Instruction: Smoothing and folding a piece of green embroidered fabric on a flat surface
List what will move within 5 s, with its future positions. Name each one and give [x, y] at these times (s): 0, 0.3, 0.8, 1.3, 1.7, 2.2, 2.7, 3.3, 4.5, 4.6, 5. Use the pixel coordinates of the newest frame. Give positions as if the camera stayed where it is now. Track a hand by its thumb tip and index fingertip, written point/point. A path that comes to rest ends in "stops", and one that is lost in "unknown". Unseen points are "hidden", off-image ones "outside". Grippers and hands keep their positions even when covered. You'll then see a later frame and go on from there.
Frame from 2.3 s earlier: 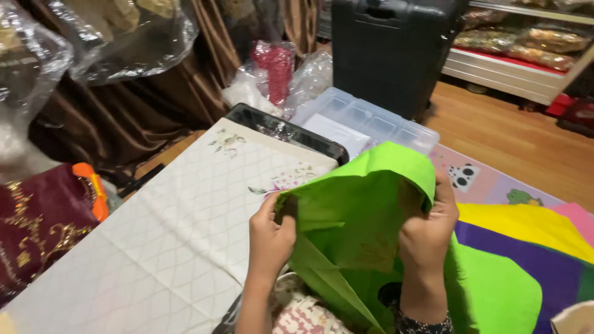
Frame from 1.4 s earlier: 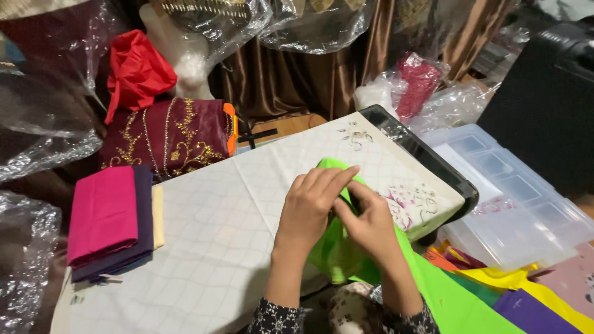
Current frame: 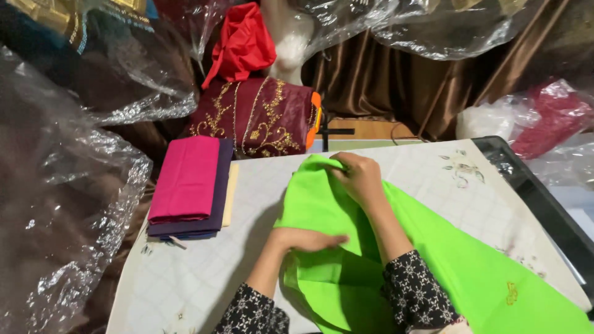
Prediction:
lime green garment with gold embroidery: [362, 255] [365, 260] [330, 224] [343, 249] [348, 242] [357, 241] [372, 241] [373, 245] [366, 254] [358, 253] [371, 252]
left hand: [348, 236]/[334, 245] [291, 159]/[286, 164] [215, 122]/[221, 124] [277, 145]/[318, 155] [310, 171]/[290, 154] [352, 175]/[343, 180] [368, 263]/[351, 246] [366, 258]/[357, 251] [361, 269]/[359, 255] [356, 250]/[361, 238] [353, 213]/[364, 195]
right hand: [332, 172]/[331, 159] [322, 194]/[315, 183] [354, 195]/[371, 163] [334, 218]/[344, 220] [388, 174]/[379, 160] [376, 221]/[375, 196] [383, 202]/[384, 171] [408, 200]/[407, 188] [398, 256]/[380, 243] [404, 244]/[398, 235] [445, 252]/[433, 219]

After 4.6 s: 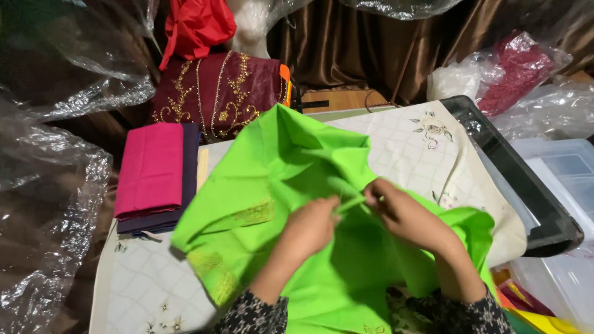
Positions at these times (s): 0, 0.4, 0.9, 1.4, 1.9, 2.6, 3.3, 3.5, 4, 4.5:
lime green garment with gold embroidery: [334, 223] [344, 219] [333, 214] [322, 206] [312, 207] [298, 210] [314, 207] [317, 204] [321, 173] [324, 176]
left hand: [332, 220]/[337, 208] [321, 183]/[330, 163] [373, 233]/[334, 192] [280, 192]/[288, 167] [304, 232]/[297, 191] [263, 185]/[265, 189] [329, 267]/[316, 227] [320, 232]/[318, 229] [337, 204]/[342, 202] [308, 191]/[311, 184]
right hand: [376, 208]/[370, 200] [415, 211]/[402, 181] [414, 185]/[397, 167] [491, 207]/[453, 180] [377, 129]/[372, 109] [306, 192]/[309, 201] [391, 252]/[379, 208] [374, 275]/[362, 228] [428, 136]/[436, 120] [366, 203]/[343, 211]

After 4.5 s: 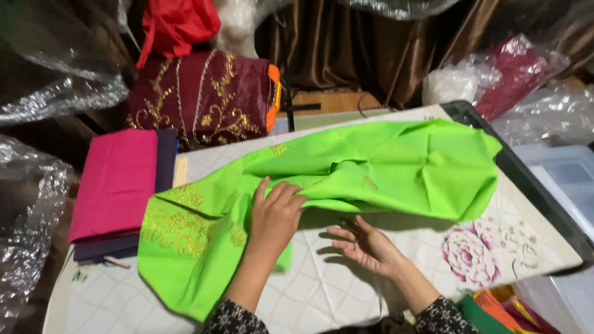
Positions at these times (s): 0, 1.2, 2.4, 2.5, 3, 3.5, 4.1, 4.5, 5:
lime green garment with gold embroidery: [316, 190] [326, 214] [316, 200] [318, 201] [311, 204] [313, 199] [311, 197] [325, 205] [332, 217]
left hand: [299, 207]/[302, 199] [331, 251]/[321, 222] [326, 243]/[332, 202] [336, 243]/[339, 217] [350, 249]/[339, 220] [314, 242]/[315, 225] [278, 266]/[301, 232] [331, 289]/[321, 271] [272, 238]/[273, 235]
right hand: [360, 217]/[336, 225] [439, 205]/[465, 230] [348, 266]/[366, 202] [346, 255]/[347, 226] [355, 239]/[363, 201] [399, 210]/[393, 197] [398, 262]/[387, 230] [498, 233]/[486, 225] [406, 241]/[403, 222]

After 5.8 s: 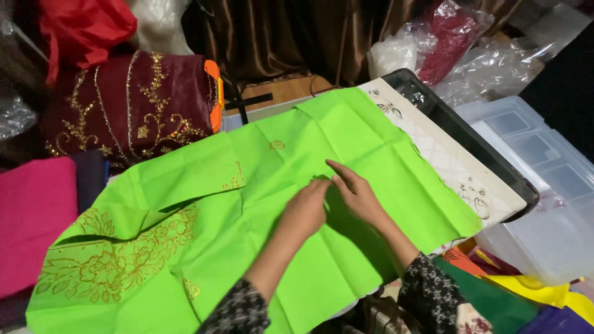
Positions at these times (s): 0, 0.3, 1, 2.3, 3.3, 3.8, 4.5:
left hand: [313, 206]/[330, 181] [338, 204]/[329, 183] [352, 200]/[350, 178] [356, 199]/[360, 190] [302, 218]/[295, 195] [339, 232]/[336, 206] [340, 226]/[335, 205]
right hand: [334, 180]/[327, 162] [350, 184]/[346, 168] [355, 191]/[350, 171] [424, 202]/[429, 185] [373, 183]/[374, 166] [341, 225]/[334, 203] [353, 218]/[348, 199]

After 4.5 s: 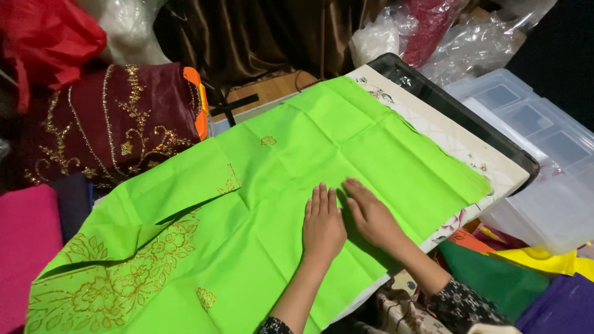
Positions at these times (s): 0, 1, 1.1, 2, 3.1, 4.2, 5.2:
lime green garment with gold embroidery: [255, 213] [263, 216] [265, 218] [271, 222] [277, 224] [269, 232] [252, 246]
left hand: [338, 211]/[331, 190] [311, 211]/[294, 188] [311, 216]/[295, 192] [274, 243]/[255, 215] [242, 249]/[229, 224] [202, 287]/[190, 263] outside
right hand: [350, 202]/[344, 183] [384, 195]/[387, 174] [387, 196]/[389, 176] [311, 201]/[313, 178] [303, 196]/[299, 177] [278, 242]/[271, 218] [218, 278]/[212, 245]

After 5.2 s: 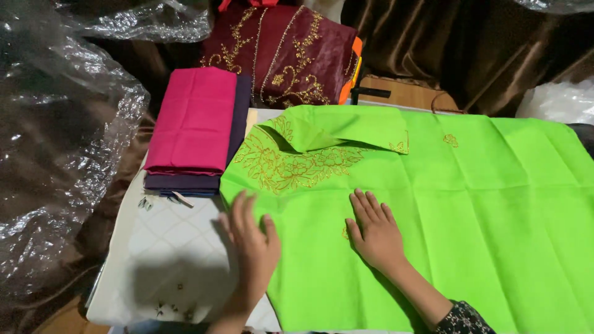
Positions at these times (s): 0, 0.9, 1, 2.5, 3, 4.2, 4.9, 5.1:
lime green garment with gold embroidery: [408, 213] [394, 215] [391, 211] [371, 207] [368, 206] [373, 210] [401, 208] [402, 207]
left hand: [268, 219]/[253, 196] [216, 251]/[186, 223] [206, 258]/[173, 232] [226, 207]/[206, 204] [221, 211]/[212, 213] [270, 255]/[266, 227] [358, 242]/[359, 211] [362, 245]/[356, 215]
right hand: [348, 222]/[355, 194] [320, 223]/[326, 195] [321, 221]/[326, 193] [287, 230]/[286, 201] [290, 236]/[289, 203] [273, 272]/[271, 236] [360, 246]/[362, 211] [364, 248]/[372, 219]

